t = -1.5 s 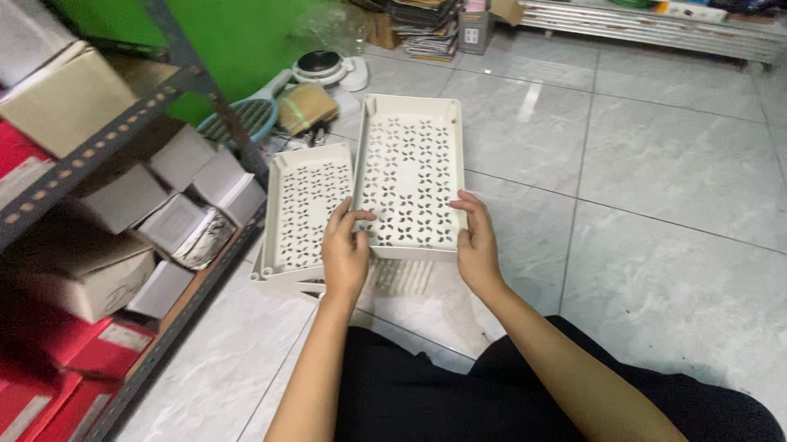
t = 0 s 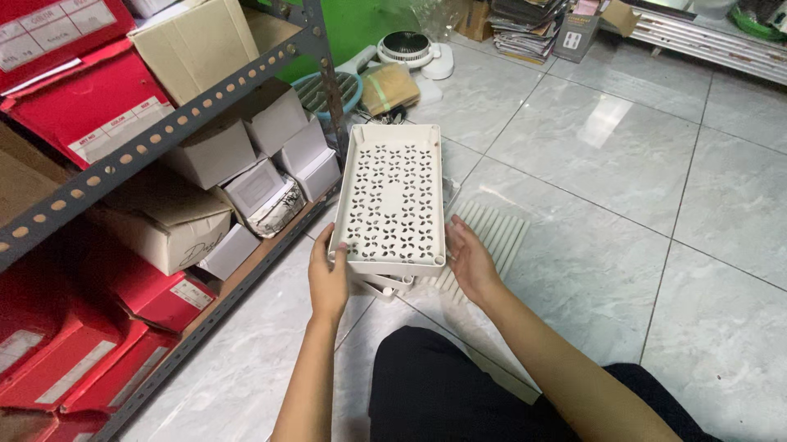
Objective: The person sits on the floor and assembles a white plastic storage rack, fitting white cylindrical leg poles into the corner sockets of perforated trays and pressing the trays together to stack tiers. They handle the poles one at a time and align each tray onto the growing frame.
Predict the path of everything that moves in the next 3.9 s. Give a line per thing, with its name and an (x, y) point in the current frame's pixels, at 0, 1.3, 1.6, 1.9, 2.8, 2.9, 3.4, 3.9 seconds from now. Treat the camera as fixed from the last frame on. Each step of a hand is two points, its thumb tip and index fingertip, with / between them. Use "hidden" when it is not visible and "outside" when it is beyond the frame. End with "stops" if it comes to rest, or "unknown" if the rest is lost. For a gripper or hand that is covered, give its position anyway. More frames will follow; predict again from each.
white perforated tray: (392, 199) (395, 193) (398, 190) (397, 188) (396, 186) (393, 182) stops
stack of white perforated trays: (387, 280) (384, 273) (382, 269) (382, 267) (394, 271) stops
left hand: (342, 246)/(332, 226) (331, 248)/(333, 247) (332, 241)/(326, 238) (332, 240)/(327, 237) (342, 246)/(334, 240) stops
right hand: (461, 226)/(454, 218) (442, 240)/(416, 246) (438, 240)/(410, 247) (438, 239)/(410, 244) (452, 229)/(421, 230) (451, 226)/(428, 223) (445, 219)/(429, 223) (452, 218)/(425, 219)

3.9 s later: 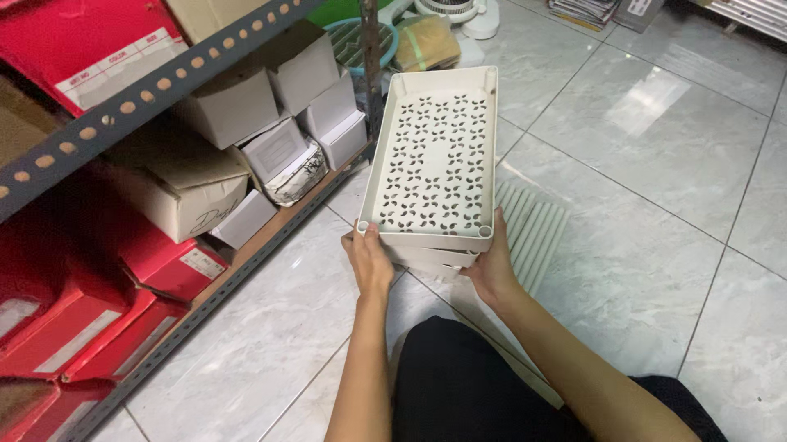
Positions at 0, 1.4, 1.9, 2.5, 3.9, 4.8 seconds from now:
white perforated tray: (435, 157) outside outside outside outside outside
stack of white perforated trays: (430, 258) (719, 344) (768, 381) outside (773, 393) outside
left hand: (368, 227)/(365, 217) (643, 283)/(629, 275) (691, 318)/(674, 304) (753, 347)/(743, 295) (721, 325)/(700, 288) (776, 349)/(749, 304)
right hand: (504, 212)/(467, 207) outside outside outside outside outside

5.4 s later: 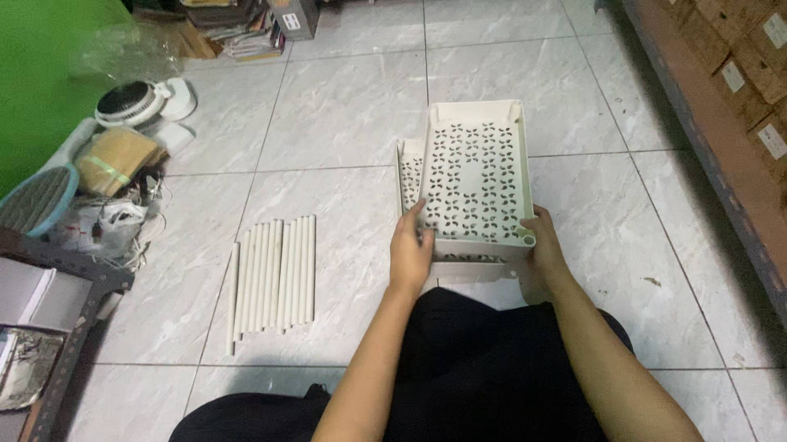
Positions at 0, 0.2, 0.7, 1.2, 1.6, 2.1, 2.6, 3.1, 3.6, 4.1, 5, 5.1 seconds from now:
white perforated tray: (473, 178) (464, 182) (450, 193) (441, 190) stops
stack of white perforated trays: (465, 265) (470, 268) (500, 168) (501, 153) (449, 281) stops
bunch of white plastic poles: (273, 277) (273, 277) (273, 277) (273, 277) (273, 277) (273, 277) (273, 277) (273, 277) (277, 275) (296, 270) (344, 263) (345, 263)
left hand: (428, 230)/(422, 197) (424, 241)/(419, 210) (409, 251)/(402, 218) (393, 257)/(386, 225) (386, 256)/(379, 224) (390, 254)/(384, 222) (394, 241)/(386, 214) (302, 247)/(280, 223) (243, 274)/(217, 259) (264, 281)/(238, 275) (329, 283)/(313, 264) (328, 283)/(315, 264)
right hand: (523, 223)/(524, 206) (522, 223)/(517, 207) (520, 207)/(514, 201) (502, 199)/(510, 186) (495, 200)/(491, 190) (500, 192)/(492, 195) (470, 194)/(494, 173) (330, 230)/(348, 180) (271, 281)/(292, 237) (280, 284)/(303, 246) (333, 289)/(331, 260) (333, 289)/(332, 261)

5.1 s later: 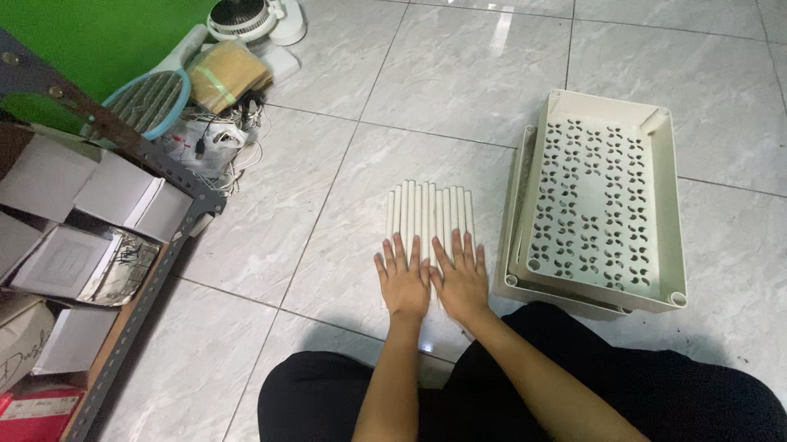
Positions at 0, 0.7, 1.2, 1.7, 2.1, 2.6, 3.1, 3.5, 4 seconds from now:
white perforated tray: (596, 199) (596, 199) (596, 199) (596, 199) (596, 199) (584, 198) (588, 191) (610, 190) (714, 208)
stack of white perforated trays: (559, 296) (559, 296) (559, 296) (559, 296) (559, 296) (552, 301) (564, 296) (585, 298) (668, 319)
left hand: (426, 262)/(414, 237) (426, 261)/(412, 234) (453, 235)/(428, 201) (582, 233)/(548, 180) (569, 219)/(519, 174) (555, 239)/(530, 189) (553, 233)/(534, 206) (589, 239)/(574, 192) (700, 246)/(687, 200)
right hand: (430, 271)/(436, 239) (430, 265)/(445, 231) (459, 249)/(484, 201) (596, 252)/(689, 180) (654, 255)/(730, 205) (667, 244)/(668, 224) (702, 233)/(674, 216) (726, 238)/(697, 222) outside

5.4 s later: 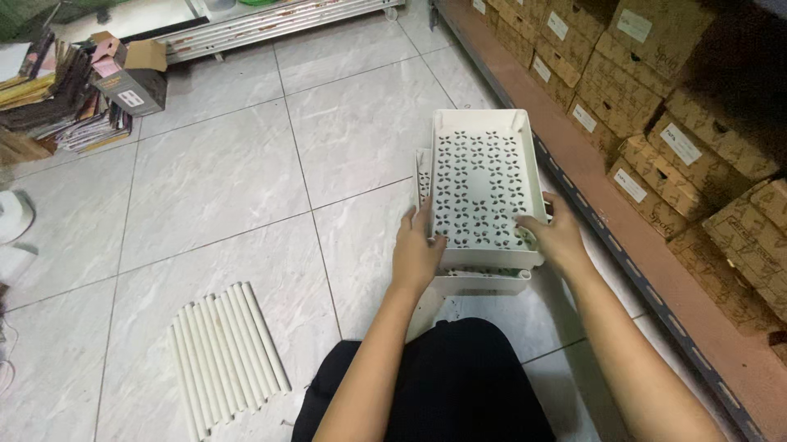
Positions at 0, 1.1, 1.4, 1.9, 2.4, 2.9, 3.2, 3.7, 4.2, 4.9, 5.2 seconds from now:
white perforated tray: (481, 187) (447, 202) (462, 195) stops
stack of white perforated trays: (477, 280) (484, 195) stops
bunch of white plastic poles: (226, 356) (226, 356) (226, 356) (226, 356) (222, 346) (180, 369) (146, 388) (119, 407) (115, 412) stops
left hand: (440, 240)/(427, 201) (415, 266)/(406, 228) (378, 267)/(358, 224) (234, 338)/(201, 307) (204, 375)/(169, 360) (160, 396)/(133, 378) (125, 411)/(95, 402) (107, 428)/(79, 415) (94, 428)/(60, 419) (111, 395)/(67, 379) (200, 315)/(143, 293)
right hand: (523, 223)/(538, 201) (478, 235)/(494, 194) (404, 245)/(414, 198) (249, 334)/(243, 289) (213, 372)/(209, 332) (160, 403)/(151, 361) (124, 432)/(108, 389) outside/(79, 422) (101, 433)/(93, 390) (122, 404)/(134, 332) (204, 314)/(232, 242)

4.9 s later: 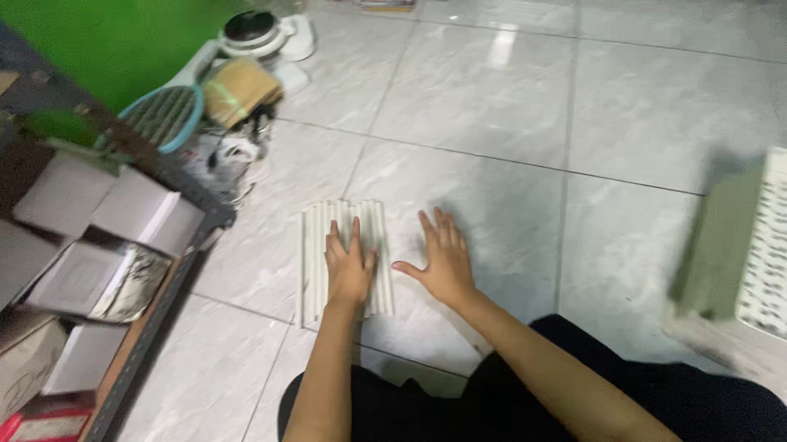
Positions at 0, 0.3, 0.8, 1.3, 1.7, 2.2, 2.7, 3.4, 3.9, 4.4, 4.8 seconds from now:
white perforated tray: (770, 243) (770, 243) (770, 243) (761, 256) (769, 231) (570, 186) (486, 234) (491, 240) (498, 236) stops
left hand: (375, 251)/(354, 219) (514, 236)/(484, 187) outside (770, 296)/(765, 263) (756, 281)/outside (555, 259)/(567, 220) (468, 293)/(471, 259) (462, 312)/(476, 267) (381, 277)/(379, 250) (387, 286)/(380, 259) (393, 289)/(383, 261)
right hand: (394, 267)/(425, 212) (533, 241)/(604, 186) outside outside outside (704, 284)/(694, 233) (568, 294)/(547, 271) (560, 285)/(547, 254) (431, 265)/(433, 235) (396, 271)/(402, 251) (389, 271)/(398, 262)

